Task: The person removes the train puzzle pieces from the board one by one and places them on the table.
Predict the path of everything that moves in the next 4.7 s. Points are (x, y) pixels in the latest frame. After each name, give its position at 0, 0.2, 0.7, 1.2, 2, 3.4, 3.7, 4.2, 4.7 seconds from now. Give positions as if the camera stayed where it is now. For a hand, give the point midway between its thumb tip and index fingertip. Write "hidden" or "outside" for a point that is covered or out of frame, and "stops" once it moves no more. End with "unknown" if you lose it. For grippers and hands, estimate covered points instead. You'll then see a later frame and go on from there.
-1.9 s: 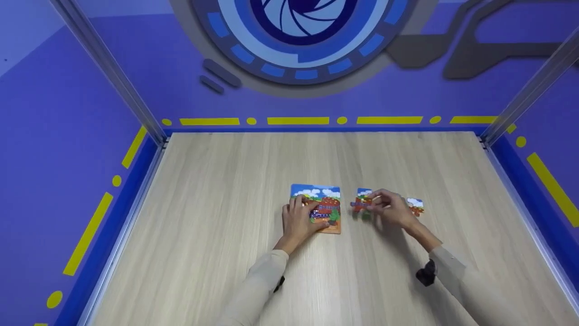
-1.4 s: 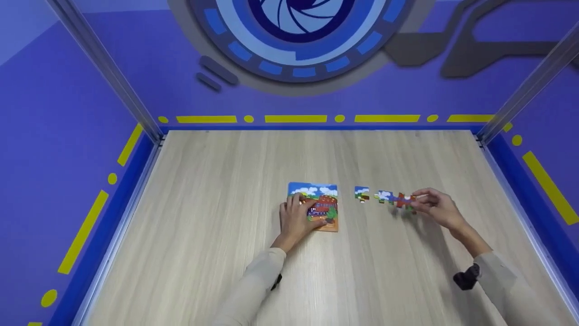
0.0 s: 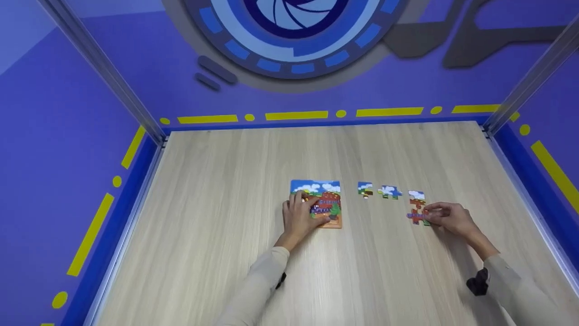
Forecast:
left hand: (328, 211) (327, 210) (328, 210) (327, 211) (306, 209) stops
right hand: (427, 217) (427, 217) (427, 217) (420, 210) (369, 207) (316, 202) stops

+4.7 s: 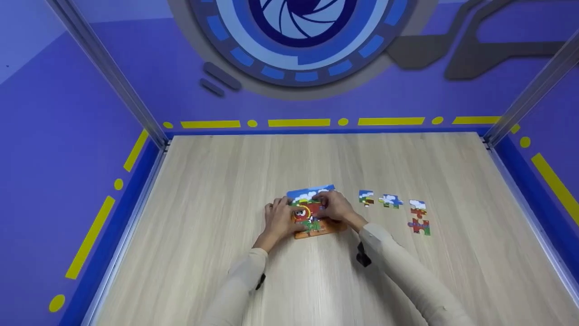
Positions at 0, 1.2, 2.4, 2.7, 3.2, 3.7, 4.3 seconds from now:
red train body center puzzle piece: (314, 210) (315, 209) (315, 209) (316, 208) (332, 207) (358, 213) (384, 219)
right hand: (317, 210) (320, 208) (321, 207) (322, 205) (339, 202) (362, 211) (388, 217)

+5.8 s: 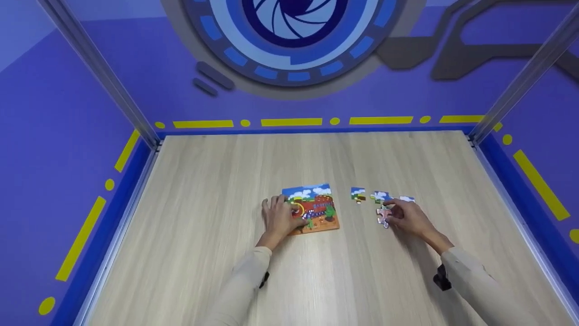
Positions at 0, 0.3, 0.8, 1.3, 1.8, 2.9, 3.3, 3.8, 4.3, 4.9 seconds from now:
train face puzzle piece: (296, 210) (296, 210) (296, 210) (296, 210) (296, 210) (295, 210) (297, 209) (295, 210) (296, 210) (308, 206)
left hand: (308, 217) (307, 217) (306, 215) (293, 215) stops
right hand: (388, 215) (388, 217) (387, 214) (361, 216) (330, 213) (303, 212) (304, 212) (303, 211) (306, 210) (317, 206)

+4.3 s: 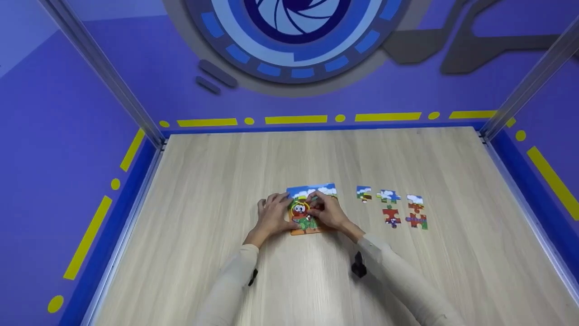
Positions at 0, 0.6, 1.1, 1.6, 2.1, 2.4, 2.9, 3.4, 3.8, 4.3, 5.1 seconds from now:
train face puzzle piece: (300, 209) (312, 205) (338, 208) (355, 211) (365, 213) stops
left hand: (300, 214) (300, 214) (300, 214) (301, 215) (301, 214) (300, 214) (301, 215) (305, 216) (312, 211) (317, 221) (321, 224)
right hand: (310, 210) (322, 205) (347, 208) (364, 211) (374, 214) (374, 213) (374, 214) (364, 215) (342, 218) (332, 218) (332, 218)

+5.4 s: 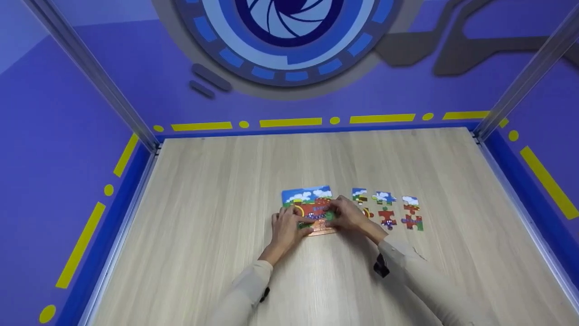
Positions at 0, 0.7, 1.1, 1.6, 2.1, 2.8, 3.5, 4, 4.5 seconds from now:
orange corner puzzle piece with cactus: (328, 226) (328, 225) (328, 225) (331, 226) (362, 225) (412, 229) (420, 249) stops
right hand: (329, 219) (328, 218) (328, 217) (336, 220) (365, 220) (415, 223) (423, 244) stops

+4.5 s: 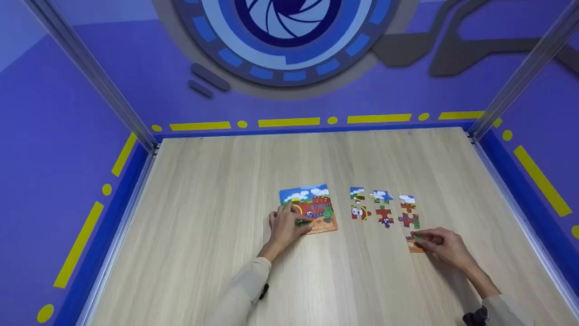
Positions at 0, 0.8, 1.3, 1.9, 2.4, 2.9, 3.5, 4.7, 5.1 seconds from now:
orange and green edge puzzle piece: (313, 225) (308, 227) (307, 227) (307, 226) (310, 223) (307, 223) (310, 226) (376, 238) (385, 245)
left hand: (315, 225) (302, 217) stops
right hand: (419, 239) (358, 221) (317, 222) (317, 224) (316, 224) (316, 222) (321, 224) (384, 237) (393, 242)

